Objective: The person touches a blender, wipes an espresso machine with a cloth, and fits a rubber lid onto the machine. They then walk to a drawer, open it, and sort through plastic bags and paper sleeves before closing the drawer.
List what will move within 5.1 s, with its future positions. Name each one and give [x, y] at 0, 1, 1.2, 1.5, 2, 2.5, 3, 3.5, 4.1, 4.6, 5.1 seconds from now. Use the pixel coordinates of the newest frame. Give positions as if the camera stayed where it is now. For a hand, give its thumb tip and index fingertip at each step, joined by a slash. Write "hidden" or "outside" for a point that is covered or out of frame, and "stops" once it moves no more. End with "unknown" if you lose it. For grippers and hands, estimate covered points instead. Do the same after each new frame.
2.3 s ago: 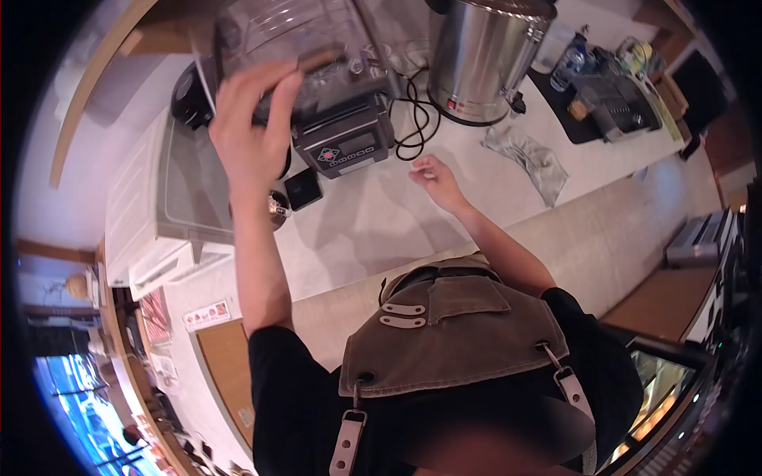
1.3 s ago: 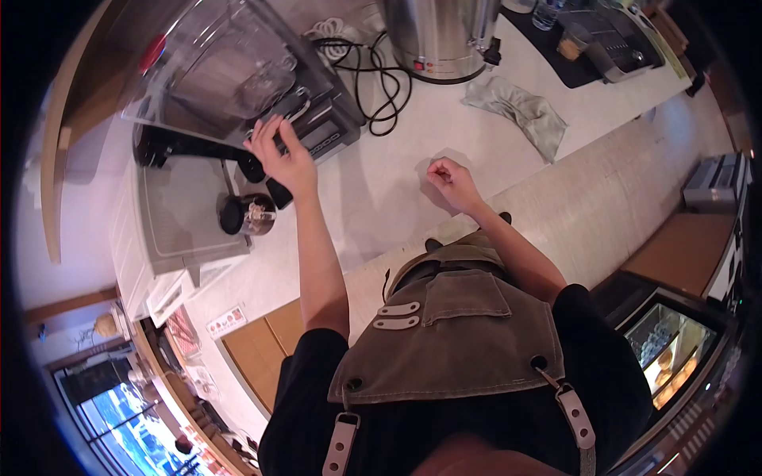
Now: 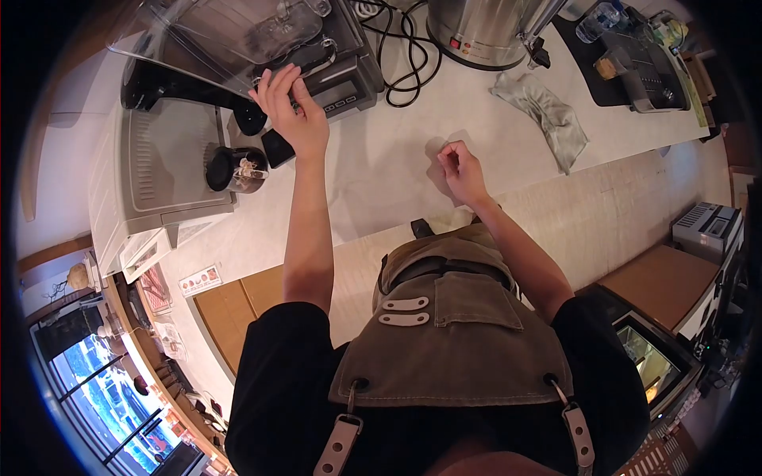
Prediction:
blender with clear sound cover: [286, 48] [307, 64] [308, 58] [303, 55] [298, 49] [489, 16] [489, 16] [489, 16] [489, 16] [489, 16] hidden
pale grey-green cloth: [548, 113] [548, 113] [548, 113] [548, 113] [548, 113] [548, 113] [548, 113] [548, 113] [548, 113] [548, 113] [644, 159]
left hand: [300, 81]/[300, 70] [299, 124]/[267, 133] [339, 125]/[297, 127] [329, 122]/[290, 120] [332, 120]/[293, 117] [415, 179]/[403, 156] [576, 200]/[572, 193] [670, 266]/[665, 262] [696, 213]/[690, 210] [649, 175]/[640, 171] [551, 140]/[531, 128]
right hand: [440, 156]/[445, 154] [373, 104]/[388, 71] [358, 113]/[379, 64] [362, 108]/[385, 64] [365, 104]/[385, 64] [485, 185]/[491, 160] [604, 240]/[603, 232] [673, 270]/[667, 270] [680, 218]/[676, 218] [723, 170]/[723, 174] [686, 153]/[682, 162]

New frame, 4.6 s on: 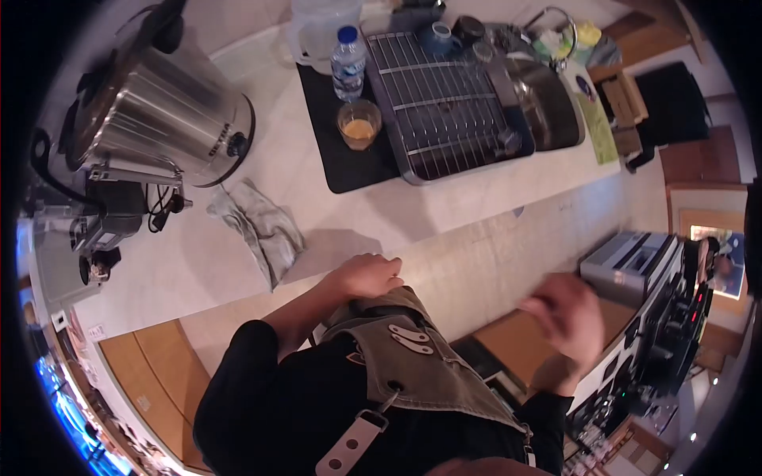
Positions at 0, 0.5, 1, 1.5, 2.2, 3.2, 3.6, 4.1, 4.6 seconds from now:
pale grey-green cloth: [260, 228] [405, 261] [542, 287] [616, 299] [677, 268] [678, 278] [663, 296] [665, 284] [664, 297]
left hand: [399, 281]/[391, 273] [272, 246]/[244, 239] [428, 109]/[411, 98] [645, 305]/[652, 303] [702, 260]/[700, 259] [691, 276]/[690, 276] [696, 291]/[696, 295] [703, 315]/[702, 319] [701, 317]/[698, 322]
right hand: [524, 300]/[536, 300] [446, 261]/[444, 271] [574, 279]/[570, 276] [640, 313]/[650, 305] [685, 283]/[681, 284] [688, 295]/[685, 294] [680, 299]/[678, 298] stops

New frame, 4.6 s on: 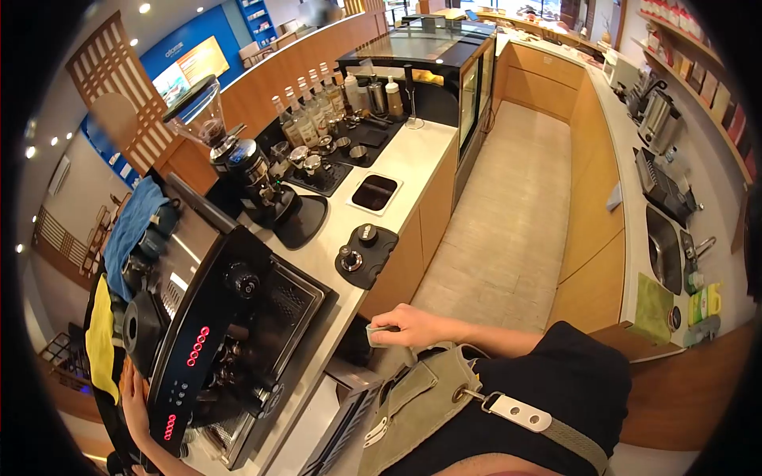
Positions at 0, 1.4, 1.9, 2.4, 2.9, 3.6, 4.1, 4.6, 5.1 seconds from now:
pale grey-green cloth: [376, 334] [360, 372] [342, 409] [322, 414] [315, 398] [316, 375] [327, 370] [320, 373] [312, 383]
orange cloth: [138, 387] [133, 384] [134, 396] [139, 381] [133, 382] [137, 407] stops
black rubber lid: [141, 330] [141, 330] [141, 330] [141, 330] [141, 330] [141, 330] [143, 330] [133, 344] [136, 354]
left hand: [134, 374]/[131, 362] [116, 362]/[111, 358] [124, 396]/[120, 390] [136, 394]/[129, 372] [142, 394]/[131, 371] [120, 377]/[103, 360] [157, 352]/[125, 295] [147, 367]/[121, 314] [150, 376]/[123, 324]
right hand: [375, 340]/[378, 339] [355, 361]/[362, 364] [340, 402]/[349, 400] [322, 404]/[331, 401] [315, 386]/[321, 383] [316, 366]/[322, 362] [327, 363]/[330, 359] [320, 368]/[324, 362] [311, 377]/[314, 371]

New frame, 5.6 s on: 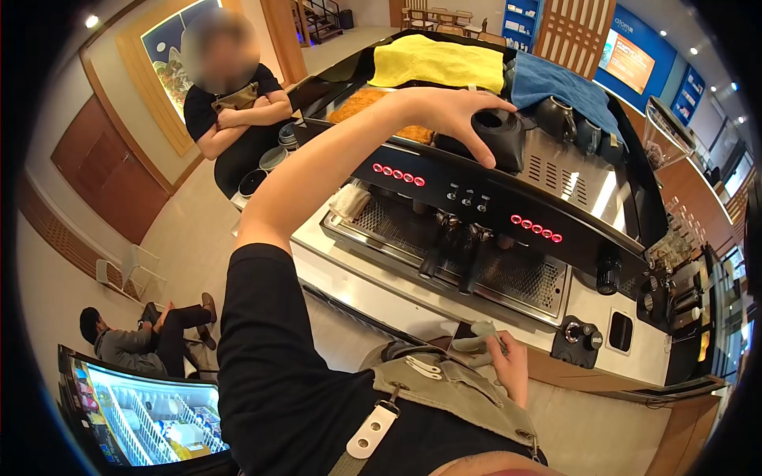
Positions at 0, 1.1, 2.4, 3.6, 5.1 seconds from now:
pale grey-green cloth: [476, 342] [472, 371] [604, 379] [608, 159] [581, 185]
left hand: [488, 166]/[509, 105] [467, 349]/[467, 340] [591, 337]/[592, 341] [530, 121]/[530, 111] [572, 190]/[589, 161]
right hand: [490, 337]/[489, 340] [499, 409]/[507, 406] [658, 405]/[654, 398] [682, 207]/[675, 194] [633, 210]/[625, 205]

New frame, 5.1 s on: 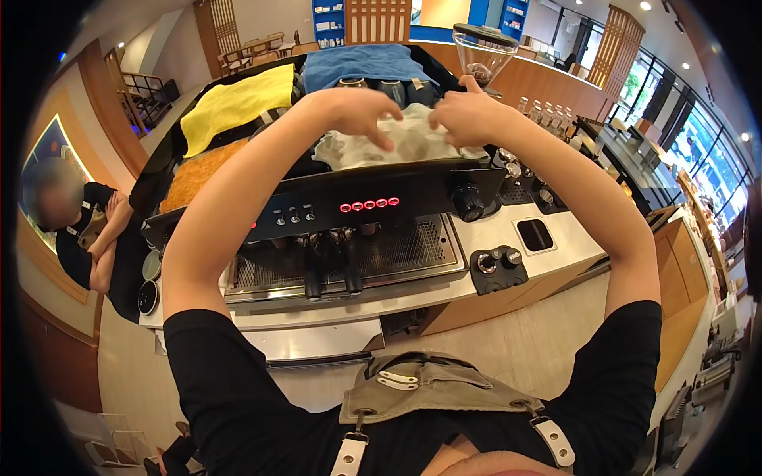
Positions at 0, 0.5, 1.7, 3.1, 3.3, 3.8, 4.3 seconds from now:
yellow cloth: [238, 104] [238, 104] [238, 104] [238, 104] [250, 93] [242, 106] [230, 116]
blue cloth: [361, 64] [361, 64] [347, 66] [337, 77] [335, 78] [339, 89] [339, 89]
left hand: [383, 152]/[394, 116] [388, 167]/[390, 131] [215, 237]/[224, 190] [249, 122]/[269, 95] [251, 119]/[268, 94] [200, 140]/[210, 110] [185, 129]/[198, 102]
right hand: [460, 132]/[451, 133] [468, 139]/[470, 136] [374, 86]/[361, 74] [351, 91]/[347, 76] [349, 92]/[345, 79] [259, 90]/[256, 68] [228, 116]/[225, 95]

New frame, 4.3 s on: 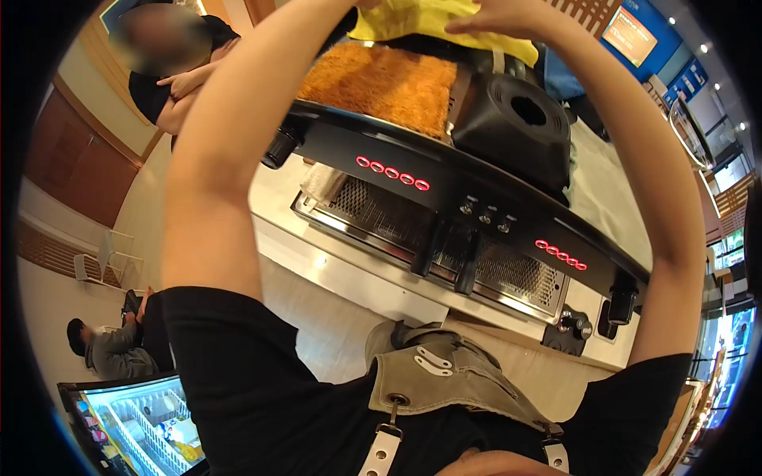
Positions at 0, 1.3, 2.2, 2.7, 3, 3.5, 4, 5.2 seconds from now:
orange cloth: [379, 87] [379, 87] [379, 87] [379, 87] [379, 87] [413, 89] [379, 88] [379, 88]
yellow cloth: [435, 21] [422, 7] [452, 18] [455, 2] [458, 3] [472, 7] outside [442, 8]
left hand: [367, 3]/outside [378, 7]/outside [465, 15]/outside [411, 30]/[399, 21] [387, 28]/[389, 24] [414, 104]/[417, 81] [424, 51]/[415, 31] [374, 244]/[397, 207]
right hand: [455, 27]/outside [469, 22]/outside [507, 38]/[507, 16] [507, 29]/[505, 19] [515, 26]/[513, 19] [544, 153]/[543, 93] [509, 43]/[509, 33] [508, 178]/[503, 68]

